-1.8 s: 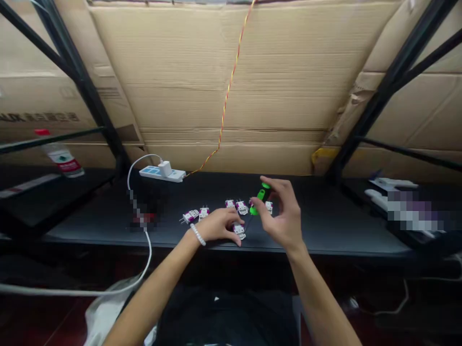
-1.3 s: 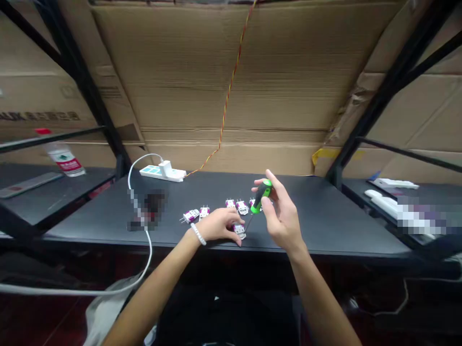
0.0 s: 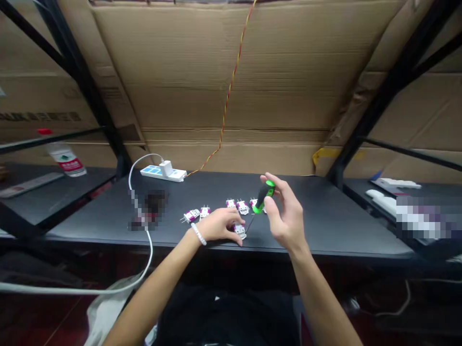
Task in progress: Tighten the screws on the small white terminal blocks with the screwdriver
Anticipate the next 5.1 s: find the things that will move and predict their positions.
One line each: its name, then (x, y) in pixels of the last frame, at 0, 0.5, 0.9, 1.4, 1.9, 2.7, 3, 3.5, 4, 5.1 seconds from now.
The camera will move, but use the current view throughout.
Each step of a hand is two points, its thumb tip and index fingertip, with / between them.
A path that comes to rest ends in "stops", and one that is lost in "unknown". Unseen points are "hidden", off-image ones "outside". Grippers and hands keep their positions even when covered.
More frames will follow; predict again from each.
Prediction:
green and black screwdriver: (261, 202) (261, 202) (262, 202) (263, 202) (266, 201) (276, 196) (275, 198) (275, 198) (275, 198) (249, 206)
small white terminal block: (240, 231) (240, 231) (240, 231) (240, 230) (240, 230) (230, 230) stops
left hand: (246, 247)/(244, 227) (246, 246)/(244, 227) (245, 247)/(244, 227) (246, 247)/(244, 227) (246, 246)/(244, 227) (235, 229)/(237, 236) (236, 227)/(234, 236) (244, 230)/(241, 236) (235, 218)/(242, 225) (228, 233)/(236, 229)
right hand: (264, 198)/(264, 175) (259, 197)/(264, 177) (260, 197)/(264, 177) (261, 195)/(266, 172) (264, 194)/(270, 171) (273, 192)/(280, 170) (274, 192)/(280, 171) (274, 192)/(280, 170) (275, 191)/(281, 170) (247, 202)/(253, 179)

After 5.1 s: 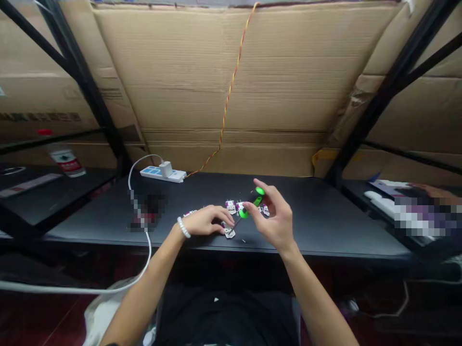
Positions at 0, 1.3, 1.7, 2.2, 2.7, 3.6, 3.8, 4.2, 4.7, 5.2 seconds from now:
green and black screwdriver: (248, 207) (243, 207) (237, 204) (240, 206) (234, 204) (232, 203) (230, 201) (230, 202) (233, 204) (234, 204)
right hand: (246, 203)/(252, 181) (251, 205)/(248, 180) (242, 199)/(235, 175) (238, 202)/(240, 182) (237, 196)/(231, 179) (232, 196)/(228, 181) (237, 193)/(225, 177) (240, 194)/(227, 178) (232, 197)/(230, 182) (232, 197)/(229, 183)

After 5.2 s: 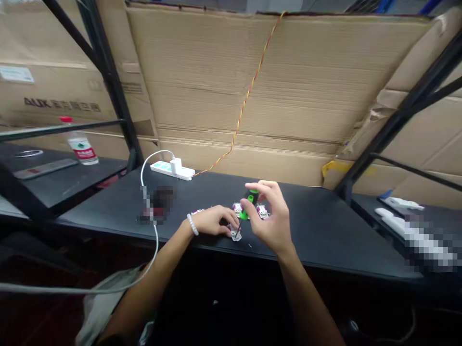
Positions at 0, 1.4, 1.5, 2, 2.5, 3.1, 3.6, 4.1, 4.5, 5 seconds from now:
right hand: (246, 200)/(245, 186) (244, 202)/(246, 186) (246, 201)/(245, 184) (256, 199)/(248, 179) (244, 204)/(244, 185) (254, 199)/(246, 178) (250, 202)/(244, 185) (244, 202)/(246, 186) stops

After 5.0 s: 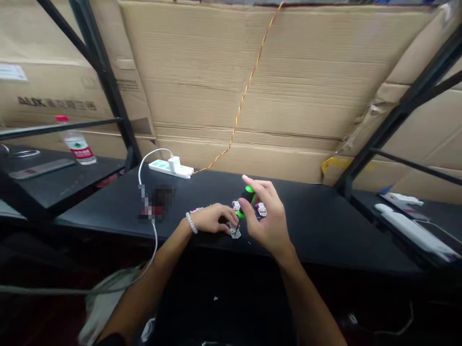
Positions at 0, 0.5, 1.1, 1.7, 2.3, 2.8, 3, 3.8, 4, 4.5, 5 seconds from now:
right hand: (243, 200)/(241, 180) (251, 199)/(243, 175) (245, 199)/(248, 183) (257, 198)/(255, 173) (246, 201)/(244, 182) (253, 197)/(244, 173) (244, 199)/(243, 182) (246, 204)/(238, 184) (237, 205)/(238, 189) (243, 202)/(236, 182) (239, 200)/(238, 181)

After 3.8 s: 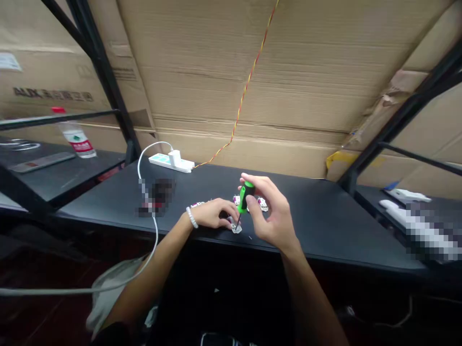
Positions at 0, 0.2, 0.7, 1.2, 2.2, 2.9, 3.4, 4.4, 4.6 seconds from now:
right hand: (248, 198)/(239, 178) (239, 200)/(240, 183) (244, 197)/(238, 175) (240, 195)/(240, 175) (239, 196)/(235, 182) (238, 199)/(234, 183) (233, 197)/(237, 186) (239, 197)/(238, 182) (248, 191)/(241, 176)

